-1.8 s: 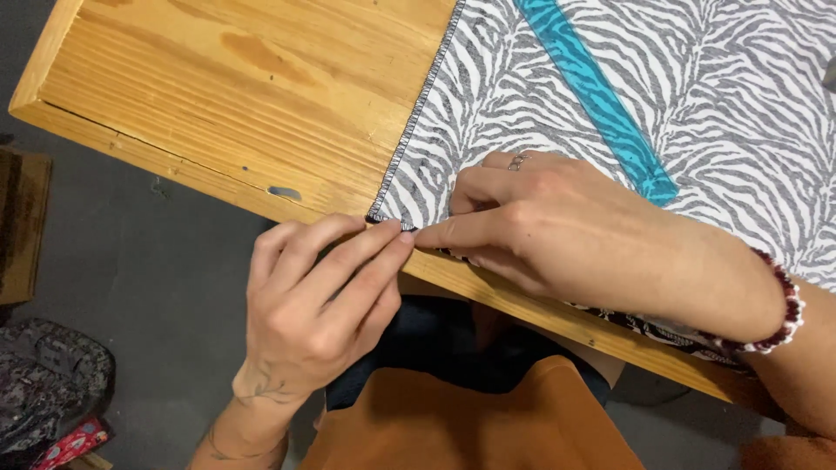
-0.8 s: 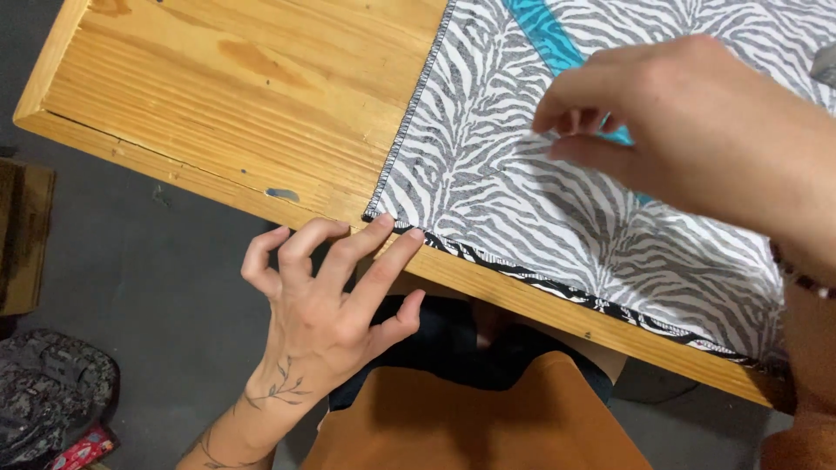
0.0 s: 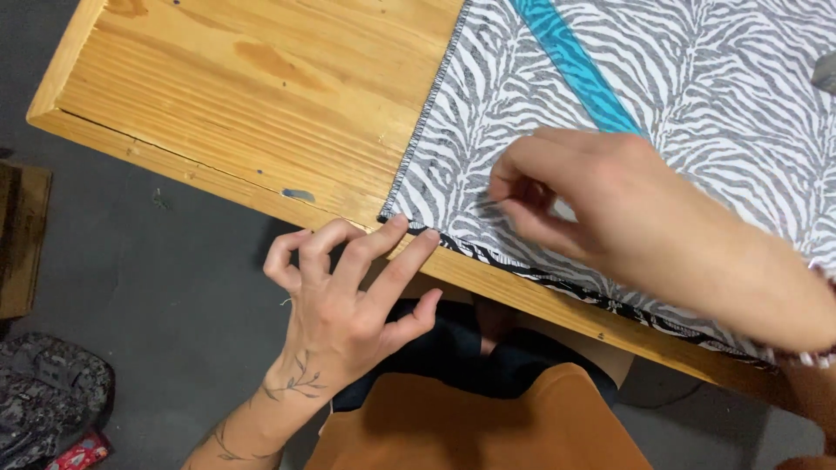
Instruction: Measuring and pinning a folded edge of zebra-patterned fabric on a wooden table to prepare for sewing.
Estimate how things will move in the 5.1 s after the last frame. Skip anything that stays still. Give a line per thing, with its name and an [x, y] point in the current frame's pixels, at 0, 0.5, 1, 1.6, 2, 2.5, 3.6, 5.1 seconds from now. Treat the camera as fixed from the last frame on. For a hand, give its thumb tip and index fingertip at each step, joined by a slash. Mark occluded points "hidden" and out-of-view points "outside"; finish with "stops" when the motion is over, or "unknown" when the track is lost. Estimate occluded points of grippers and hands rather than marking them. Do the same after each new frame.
zebra-patterned fabric: [666, 137] [615, 142] [609, 144] [605, 147] [595, 143] [590, 146] [606, 150] [593, 176]
translucent blue ruler: [579, 72] [579, 72] [579, 72] [579, 72] [579, 72] [579, 72] [579, 72] [591, 95]
left hand: [432, 273]/[429, 237] [427, 276]/[416, 230] [426, 268]/[412, 233] [420, 263]/[404, 233] [414, 260]/[397, 227] [429, 269]/[412, 234] [425, 227]/[430, 238] [404, 212]/[405, 212]
right hand: [509, 211]/[508, 204] [469, 244]/[467, 249] [479, 247]/[472, 256] [478, 245]/[476, 259] [459, 245]/[462, 252] [455, 241]/[455, 245] [457, 236]/[461, 244] [567, 93]/[596, 39]

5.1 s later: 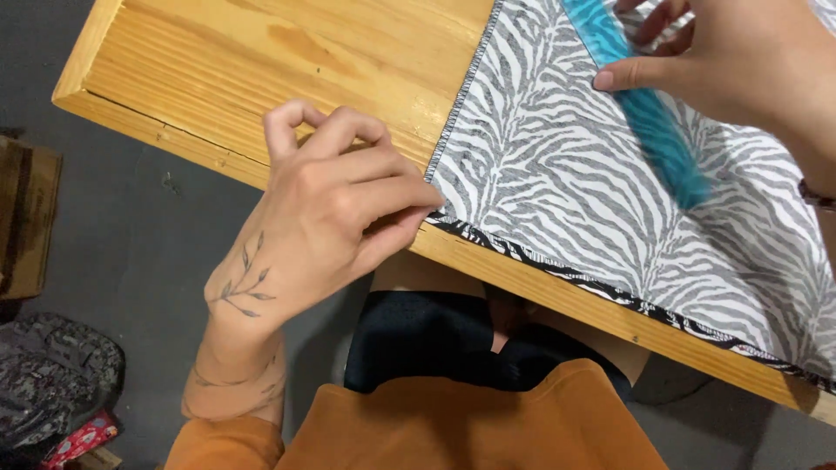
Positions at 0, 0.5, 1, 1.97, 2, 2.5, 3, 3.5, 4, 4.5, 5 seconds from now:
zebra-patterned fabric: [640, 170] [609, 163] [577, 134] [567, 136] [568, 136] [567, 140] [628, 142] [762, 171] [765, 190] [805, 238] [774, 185]
translucent blue ruler: [630, 85] [505, 74] [491, 50] [491, 59] [491, 60] [490, 60] [526, 57] [704, 76] [706, 90] [703, 117] [703, 117]
left hand: [434, 202]/[436, 203] [415, 186]/[426, 179] [411, 175]/[416, 166] [409, 177]/[407, 179] [409, 177]/[407, 179] [410, 180]/[404, 181] [416, 195]/[413, 188] [513, 288]/[535, 256] [552, 329]/[567, 263] [615, 345]/[610, 287] [594, 323]/[602, 288]
right hand: [600, 83]/[632, 27] [501, 64]/outside [475, 68]/outside [473, 78]/[487, 2] [472, 78]/[488, 2] [470, 76]/[491, 10] [528, 35]/outside [713, 46]/[700, 4] [717, 56]/[710, 33] [708, 138]/[724, 121] [627, 303]/[636, 301]

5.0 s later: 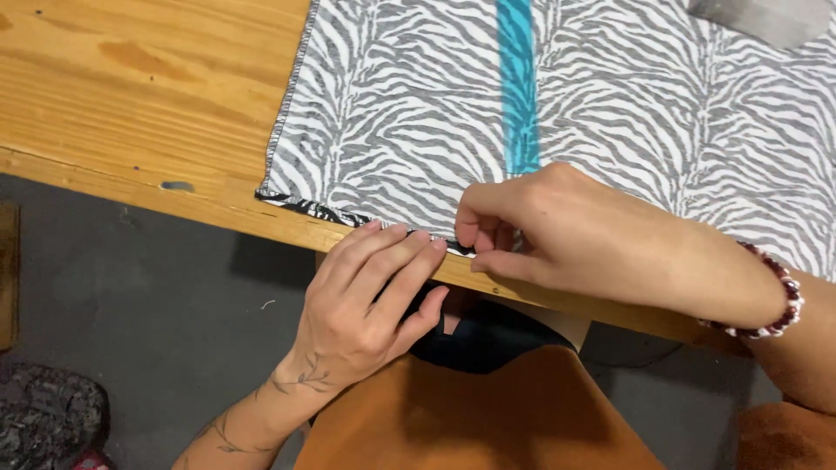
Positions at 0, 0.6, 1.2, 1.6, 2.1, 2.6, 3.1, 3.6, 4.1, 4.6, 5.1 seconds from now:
zebra-patterned fabric: [575, 124] [546, 130] [526, 133] [521, 139] [511, 140] [508, 144] [508, 135] [540, 135] outside outside outside
left hand: [443, 283]/[441, 247] [436, 281]/[436, 250] [441, 283]/[438, 247] [439, 282]/[432, 248] [424, 276]/[426, 247] [429, 278]/[420, 239] [438, 276]/[436, 243] [422, 273]/[412, 239] [602, 332]/[605, 271] [713, 274]/[766, 214] [771, 42]/outside
right hand: [485, 260]/[487, 257] [516, 261]/[492, 255] [487, 257]/[495, 269] [491, 258]/[505, 273] [471, 250]/[492, 270] [463, 246]/[476, 263] [457, 252]/[480, 248] [522, 186]/[539, 160] outside outside [823, 166]/[822, 164]

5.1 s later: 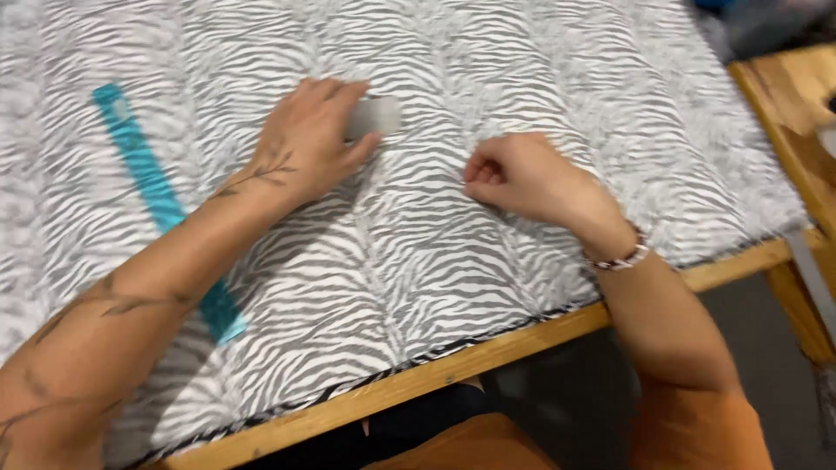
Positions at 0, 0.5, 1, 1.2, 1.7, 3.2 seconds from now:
translucent blue ruler: [163, 206] [163, 206] [163, 206] [163, 206] [163, 206] outside
small translucent plastic pin container: [366, 119] [404, 139] [412, 144] [410, 141] [422, 148] outside
left hand: [375, 136]/[366, 90] [408, 160]/[408, 122] [422, 166]/[420, 128] [422, 163]/[419, 128] [426, 176]/[426, 137] outside
right hand: [467, 192]/[468, 189] [471, 124]/[468, 128] [458, 133]/[448, 126] [464, 130]/[443, 127] [468, 117]/[461, 70] [22, 265]/[0, 200]

